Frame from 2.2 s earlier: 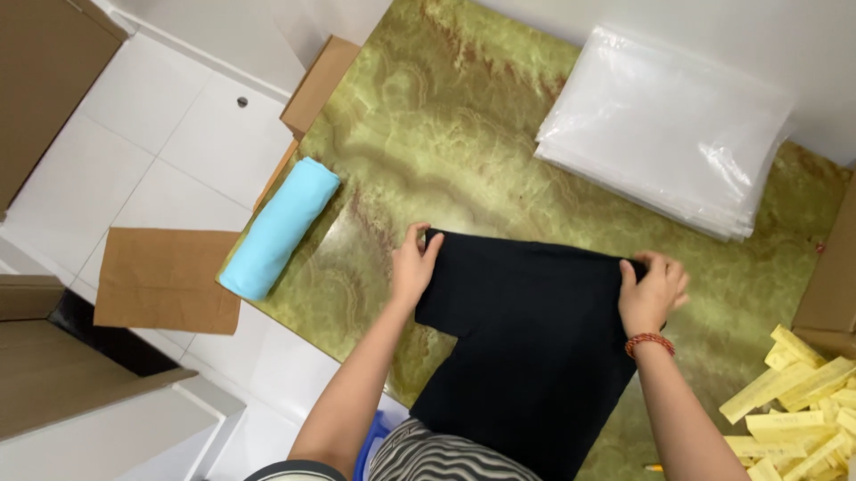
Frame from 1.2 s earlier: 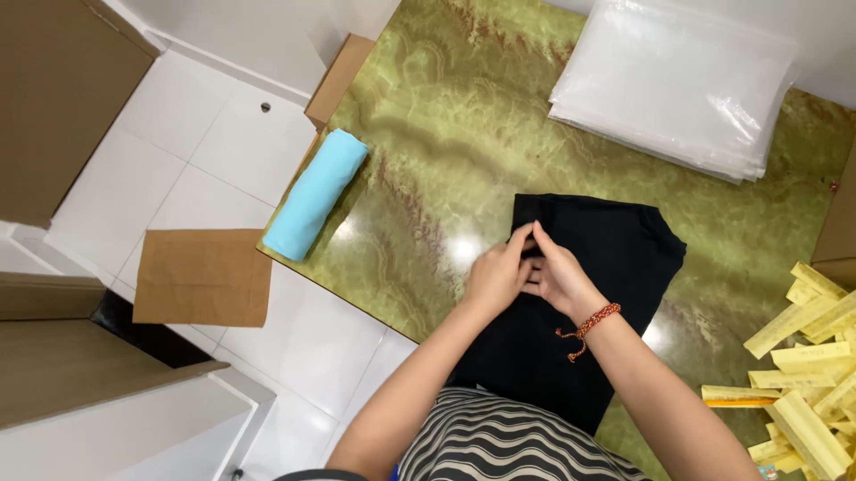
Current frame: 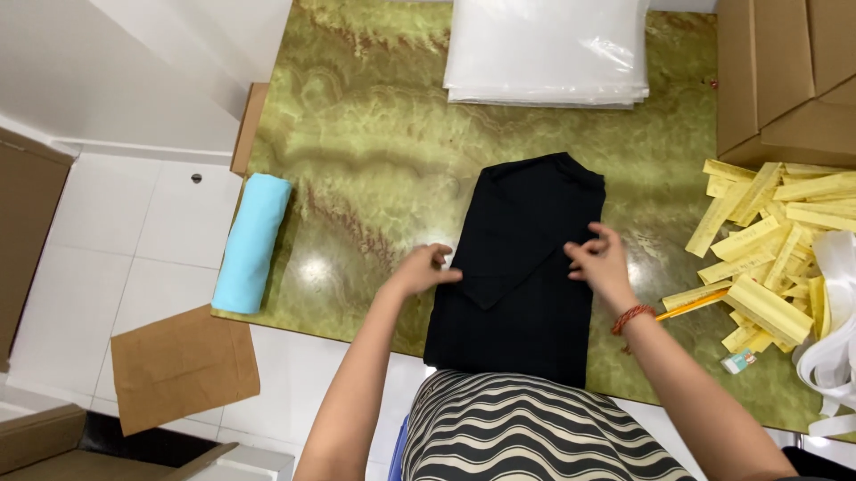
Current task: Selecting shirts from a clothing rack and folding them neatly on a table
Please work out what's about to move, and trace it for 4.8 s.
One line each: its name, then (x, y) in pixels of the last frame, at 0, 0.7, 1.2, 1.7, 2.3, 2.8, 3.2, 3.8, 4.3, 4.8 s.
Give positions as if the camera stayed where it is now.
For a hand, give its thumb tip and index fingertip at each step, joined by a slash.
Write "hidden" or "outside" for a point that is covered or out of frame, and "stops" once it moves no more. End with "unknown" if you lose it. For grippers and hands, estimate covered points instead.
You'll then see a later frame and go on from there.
black T-shirt: (519, 270) (523, 265) (524, 258) (520, 264) (517, 276) (517, 273) (514, 279) (513, 287) (510, 295) (507, 307)
left hand: (464, 279)/(450, 255) (492, 187)/(481, 172) (501, 171)/(488, 164) (491, 177)/(495, 174) (481, 200)/(483, 200) (480, 200)/(483, 199) (473, 198)/(478, 180) (472, 223)/(469, 226) (467, 226)/(469, 202) (457, 257)/(460, 253)
right hand: (567, 245)/(591, 229) (586, 191)/(590, 177) (583, 177)/(593, 159) (580, 190)/(588, 178) (589, 214)/(584, 211) (580, 204)/(587, 195) (578, 215)/(581, 199) (582, 242)/(580, 237) (567, 248)/(568, 226) (570, 276)/(569, 264)

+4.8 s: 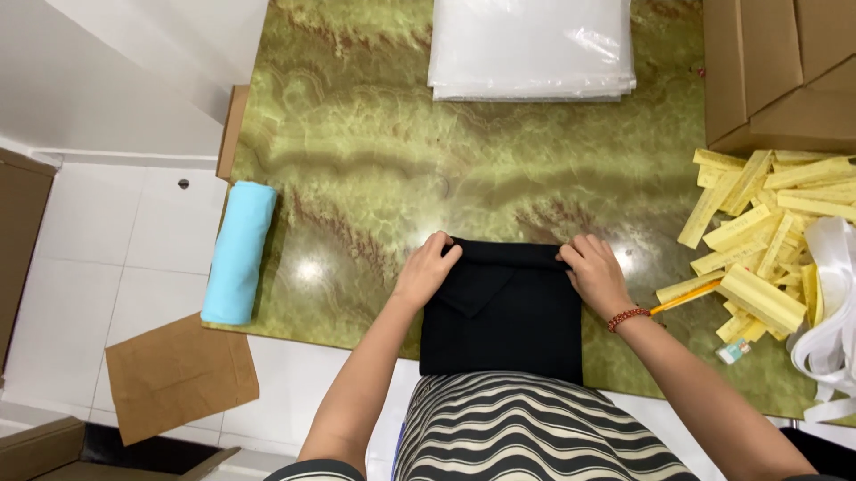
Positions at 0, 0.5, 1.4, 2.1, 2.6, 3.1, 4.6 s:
black T-shirt: (504, 307) (506, 312) (499, 288) (496, 296) (498, 276) (493, 287) (505, 285)
left hand: (451, 258)/(454, 254) (458, 258)/(456, 234) (445, 224)/(449, 211) (452, 235)/(447, 232) (446, 200)/(450, 180) (443, 239)/(446, 228) (478, 279)/(448, 242)
right hand: (568, 272)/(566, 261) (558, 272)/(561, 245) (558, 227)/(555, 211) (548, 243)/(549, 219) (545, 202)/(549, 182) (538, 226)/(545, 212) (573, 319)/(591, 327)

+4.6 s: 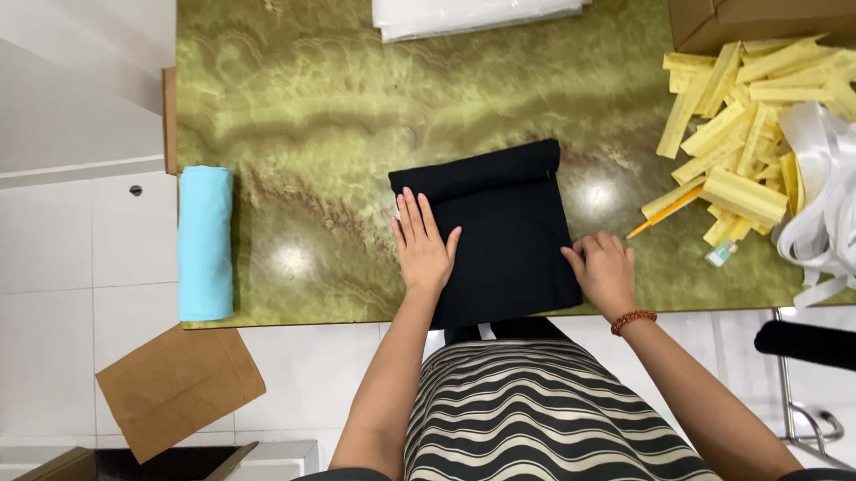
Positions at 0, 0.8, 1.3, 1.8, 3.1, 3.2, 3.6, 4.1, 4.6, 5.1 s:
black T-shirt: (488, 230) (483, 229) (488, 230) (491, 239) (489, 251) (490, 255) (496, 259) (474, 223) (479, 235) (475, 225)
left hand: (460, 228)/(422, 195) (458, 230)/(423, 194) (453, 230)/(423, 192) (445, 225)/(424, 180) (465, 248)/(461, 207) (465, 243)/(467, 219) (477, 258)/(471, 224) (454, 235)/(449, 197) (460, 255)/(462, 223) (461, 256)/(446, 213)
right hand: (561, 251)/(580, 255) (519, 248)/(529, 215) (548, 183)/(557, 154) (480, 197)/(475, 167) (489, 238)/(480, 202) (489, 247)/(484, 212) (490, 249)/(486, 207) (484, 215)/(479, 189) (482, 233)/(487, 202) (478, 236)/(485, 202)

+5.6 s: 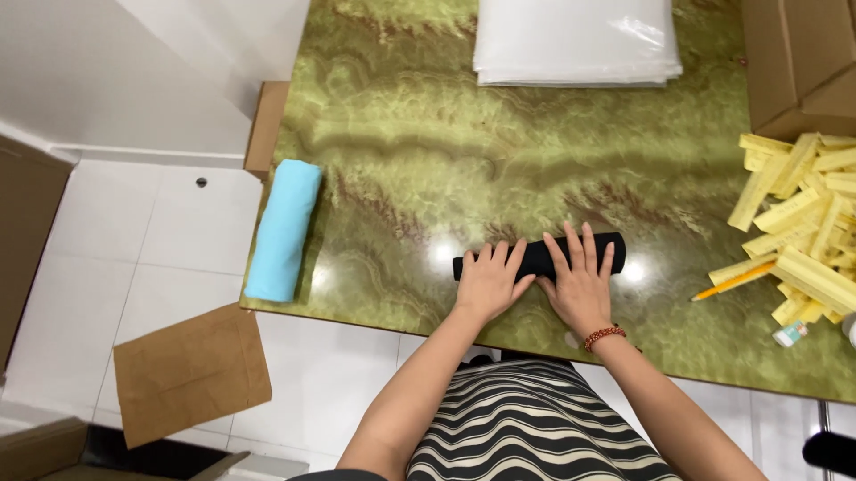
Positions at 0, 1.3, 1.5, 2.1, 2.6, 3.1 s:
black T-shirt: (538, 258) (320, 232) (322, 237) (322, 237) hidden hidden
left hand: (530, 274)/(522, 240) (345, 255)/(332, 226) (413, 269)/(400, 243) (564, 272)/(561, 231) outside unknown
right hand: (540, 277)/(546, 233) (452, 259)/(451, 228) (463, 260)/(463, 231) (618, 277)/(617, 257) outside unknown

